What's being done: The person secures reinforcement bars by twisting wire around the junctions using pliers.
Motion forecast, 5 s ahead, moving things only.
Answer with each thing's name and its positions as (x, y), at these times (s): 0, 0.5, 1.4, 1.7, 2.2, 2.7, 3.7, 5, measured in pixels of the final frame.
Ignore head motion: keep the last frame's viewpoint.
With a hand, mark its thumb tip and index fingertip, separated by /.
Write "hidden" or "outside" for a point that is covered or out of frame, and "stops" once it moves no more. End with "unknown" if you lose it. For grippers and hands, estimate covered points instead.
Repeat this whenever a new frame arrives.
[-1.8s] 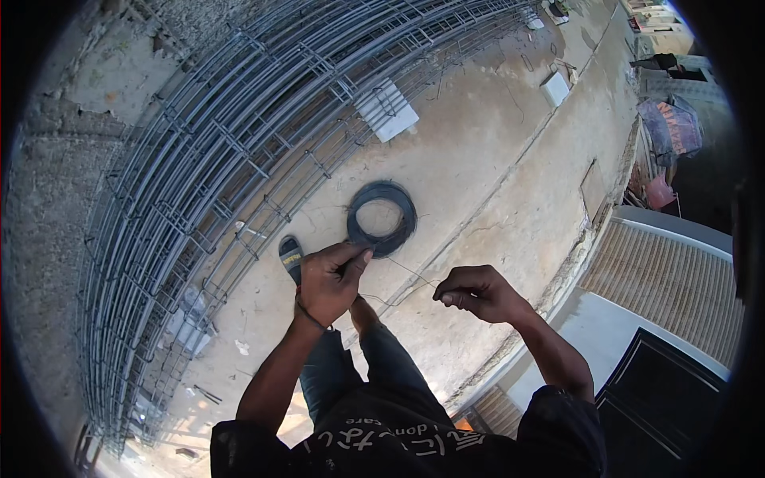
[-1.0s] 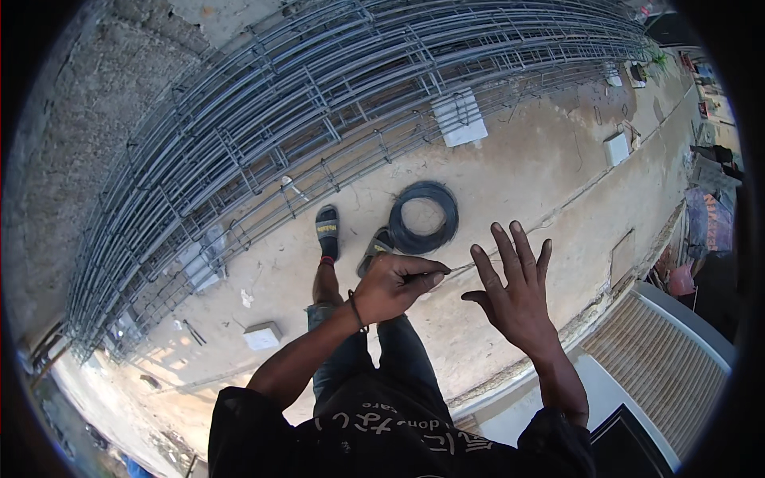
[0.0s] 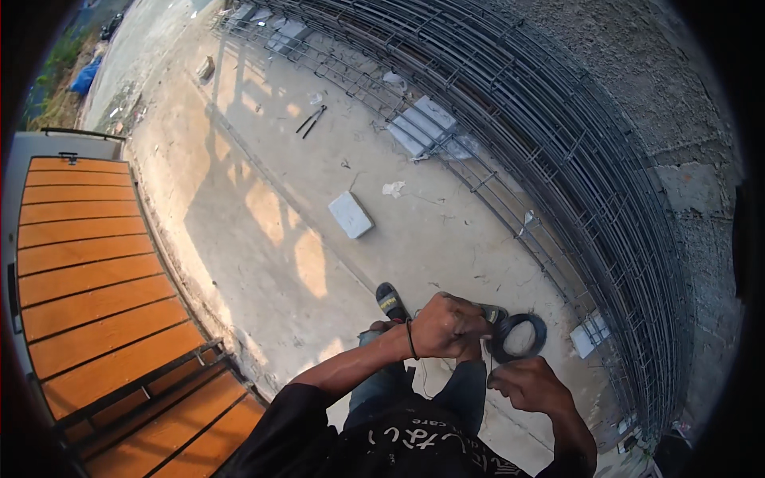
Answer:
thin metal tie wire: (490, 356) (373, 202) (245, 29) (260, 107) (210, 70) (214, 41) (261, 92) (300, 67)
left hand: (476, 332)/(491, 329) (291, 255)/(307, 245) (189, 79)/(190, 72) (187, 125)/(191, 127) (192, 90)/(200, 85) (216, 36)/(221, 36) (288, 56)/(290, 55) (302, 65)/(306, 61)
right hand: (508, 379)/(506, 376) (528, 92)/(531, 108) outside (403, 81)/(409, 86) (214, 62)/(212, 67) (218, 41)/(214, 46) (278, 79)/(279, 81) (299, 69)/(302, 67)

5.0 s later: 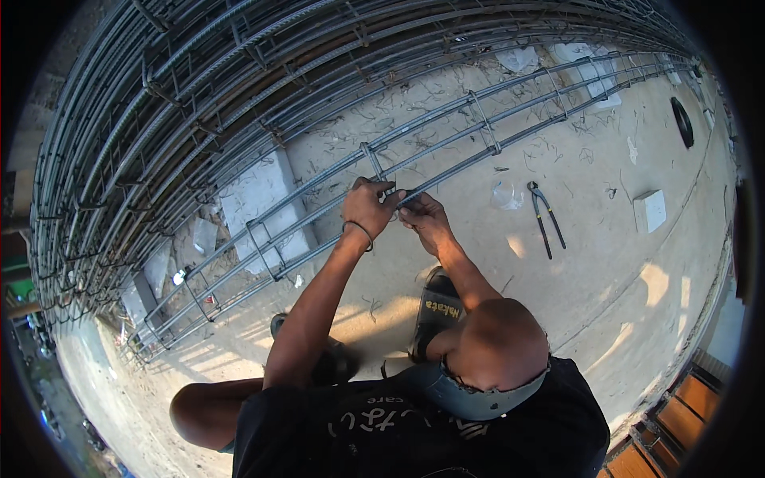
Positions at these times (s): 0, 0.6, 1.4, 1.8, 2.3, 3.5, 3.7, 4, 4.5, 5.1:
thin metal tie wire: (398, 203) (397, 210) (385, 213) (397, 209) (396, 209) (438, 237) (441, 238) (433, 238) (429, 243) (450, 229)
left hand: (400, 195)/(389, 184) (393, 204)/(392, 208) (369, 209)/(377, 204) (382, 207)/(392, 202) (372, 203)/(374, 199) (407, 208)/(403, 196) (410, 210)/(401, 195) (410, 211)/(403, 201) (411, 179)/(412, 177) (402, 202)/(396, 197)
right hand: (401, 209)/(399, 201) (398, 213)/(398, 207) (397, 208)/(408, 207) (394, 212)/(407, 209) (402, 215)/(403, 218) (406, 188)/(417, 197) (401, 199)/(413, 205) (406, 193)/(415, 194) (398, 218)/(403, 216) (422, 184)/(417, 179)

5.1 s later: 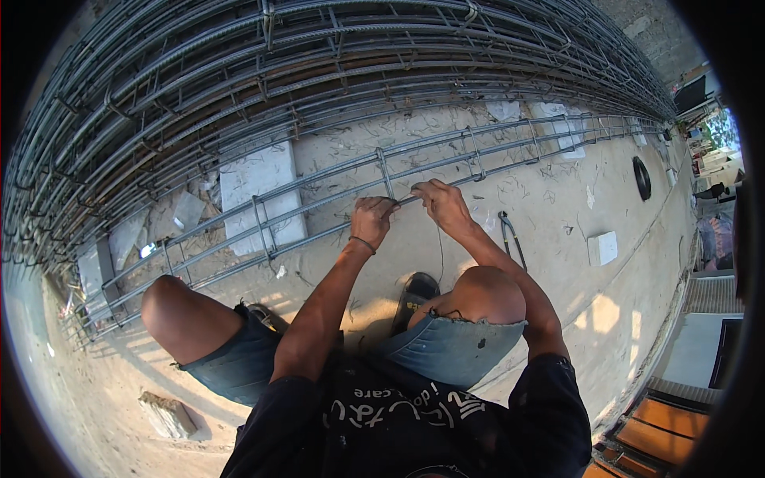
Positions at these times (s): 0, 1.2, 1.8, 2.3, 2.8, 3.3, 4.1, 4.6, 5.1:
thin metal tie wire: (439, 237) (416, 244) (438, 255) (464, 255) (469, 253) (454, 256) (413, 202) hidden hidden
pliers with blue and yellow handles: (512, 239) (509, 243) (506, 238) (443, 198) (449, 191) (451, 216) (437, 171) (460, 198) (460, 186)
left hand: (398, 209)/(393, 204) (395, 202)/(397, 210) (401, 215)/(408, 210) (433, 209)/(428, 211) (436, 207)/(433, 210) (422, 210)/(438, 217) (409, 171)/(417, 161) (424, 189)/(439, 180) (423, 180)/(428, 193)
right hand: (421, 194)/(416, 189) (507, 265)/(517, 245) (514, 261)/(508, 255) (470, 206)/(455, 182) (467, 189)/(462, 177) (474, 223)/(461, 222) (451, 151)/(446, 141) (486, 215)/(499, 208) (477, 174)/(468, 159)

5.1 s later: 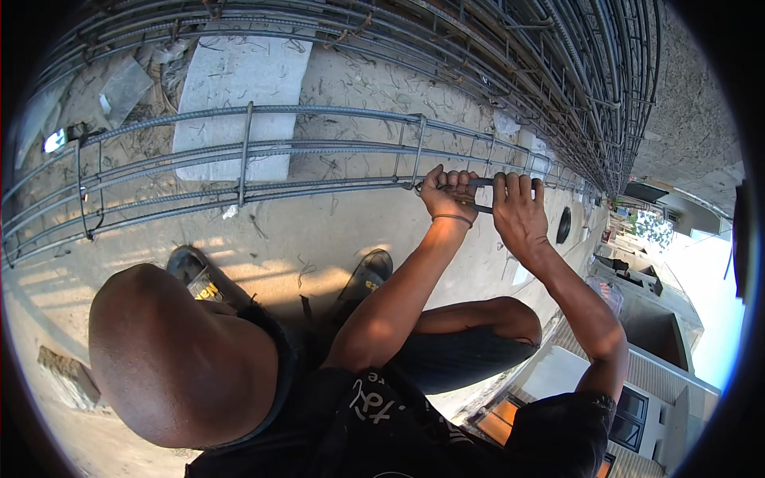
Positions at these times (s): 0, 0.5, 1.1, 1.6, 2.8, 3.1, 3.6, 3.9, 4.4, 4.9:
thin metal tie wire: hidden hidden hidden (460, 243) (489, 263) (495, 272) (495, 275) (482, 280) (514, 267) (546, 354)
pliers with blue and yellow handles: (475, 194) (468, 170) (470, 211) (462, 227) (458, 225) (460, 225) (463, 212) (457, 218) (450, 229) (454, 226)
left hand: (438, 166)/(441, 183) (446, 166)/(448, 159) (441, 174)/(440, 191) (449, 190)/(454, 189) (444, 183)/(452, 173) (443, 178)/(447, 186) (444, 183)/(449, 196) (446, 188)/(450, 186) (443, 194)/(444, 194) (442, 193)/(444, 194)
right hand: (503, 198)/(505, 182) (495, 163)/(501, 160) (491, 223)/(497, 199) (469, 258)/(471, 259) (488, 227)/(485, 227) (486, 230)/(487, 218) (471, 239)/(484, 244) (470, 248)/(476, 219) (467, 266)/(451, 248) (468, 310)/(463, 301)

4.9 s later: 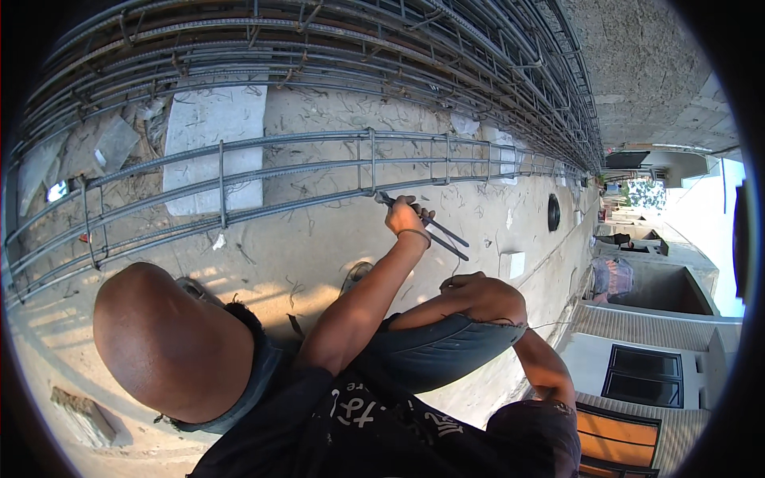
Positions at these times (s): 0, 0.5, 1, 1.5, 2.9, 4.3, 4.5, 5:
thin metal tie wire: (544, 325) (448, 241) (458, 231) (418, 258) (470, 236) (485, 253) (490, 237) (485, 294)
pliers with blue and yellow handles: (426, 225) (400, 245) (364, 258) (329, 271) stops
left hand: (408, 197)/(411, 198) (395, 226)/(397, 211) (356, 233)/(341, 234) (396, 161)/(411, 168) (347, 157)/(341, 153) (360, 165)/(361, 135) (363, 159)/(367, 151) (360, 147)/(361, 143)
right hand: (453, 299)/(447, 292) (465, 260)/(458, 264) (482, 264)/(474, 274) (431, 285)/(429, 288) (376, 174)/(379, 177) (375, 153)/(377, 163) (378, 148)/(375, 157) (367, 161)/(371, 162)

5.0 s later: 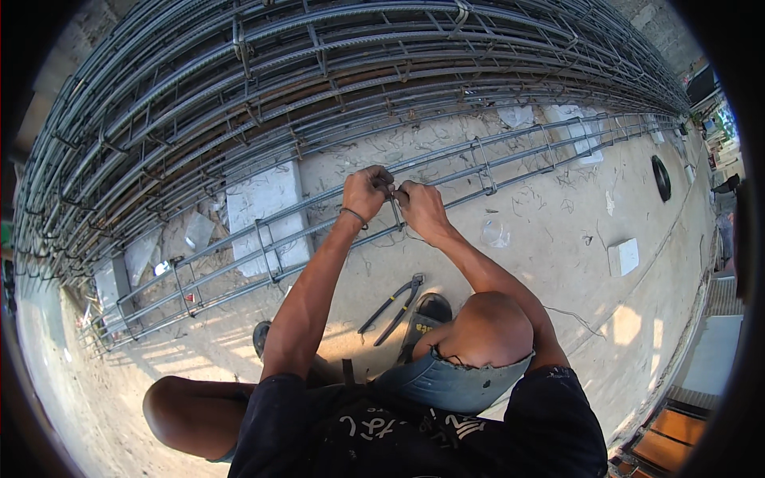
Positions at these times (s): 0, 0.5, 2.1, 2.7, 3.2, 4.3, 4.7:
thin metal tie wire: (556, 311) (519, 195) (401, 259) (549, 261) (470, 280) (449, 309) hidden
pliers with blue and yellow handles: (393, 307) hidden (395, 306) (489, 232) (485, 222) (461, 207) (458, 205)
left hand: (390, 184)/(389, 180) (405, 214)/(405, 212) (388, 196)/(386, 194) (464, 218)/(459, 198) (434, 193)/(436, 202) (407, 197)/(412, 207) (428, 177)/(446, 187)
right hand: (397, 195)/(404, 195) (391, 194)/(404, 194) (409, 308)/(407, 301) (488, 235)/(503, 226) (475, 246)/(473, 238) (461, 216)/(456, 217) (465, 218)/(460, 197)

